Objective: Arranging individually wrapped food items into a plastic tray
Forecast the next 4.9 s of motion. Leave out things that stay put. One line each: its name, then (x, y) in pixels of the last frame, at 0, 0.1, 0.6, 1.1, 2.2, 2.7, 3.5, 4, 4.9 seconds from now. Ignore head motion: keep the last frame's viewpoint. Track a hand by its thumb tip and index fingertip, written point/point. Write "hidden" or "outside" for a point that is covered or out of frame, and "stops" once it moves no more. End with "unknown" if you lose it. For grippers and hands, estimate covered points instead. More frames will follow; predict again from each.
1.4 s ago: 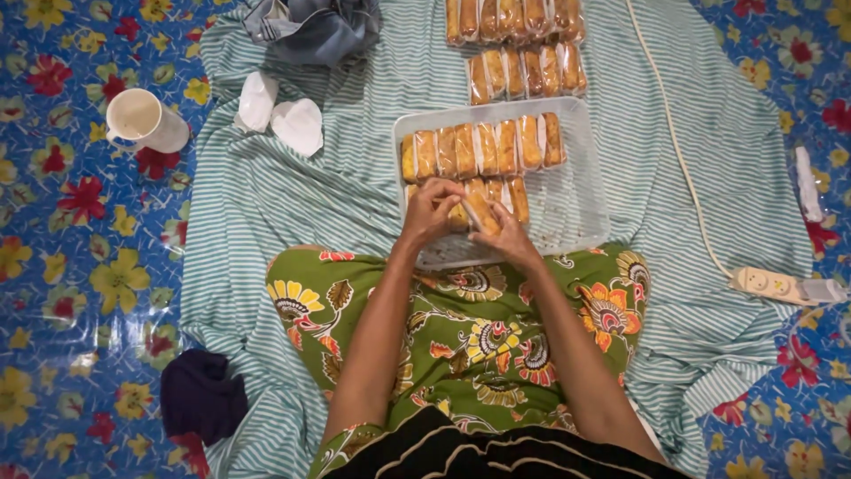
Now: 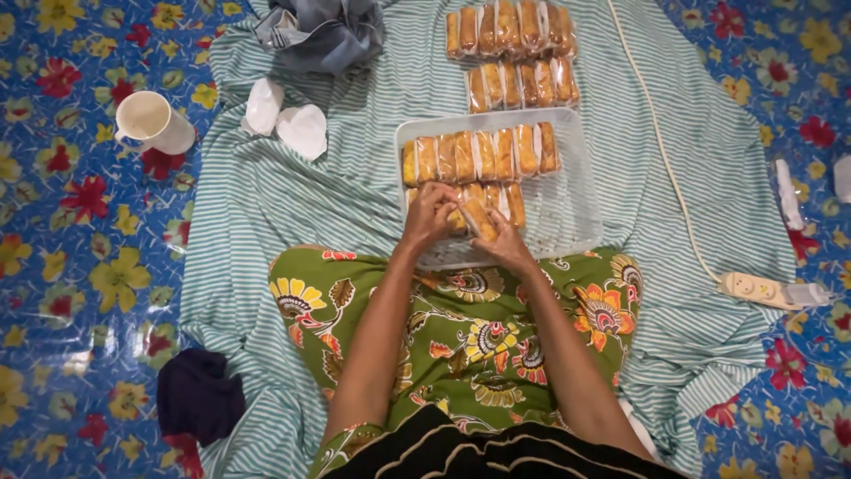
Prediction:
left hand: (456, 203)/(457, 201) (453, 200)/(454, 197) (456, 203)/(457, 200) (459, 205)/(460, 201) (454, 202)/(464, 200) (445, 210)/(467, 202) (444, 216)/(467, 204) (442, 215)/(468, 203) (454, 208)/(461, 203)

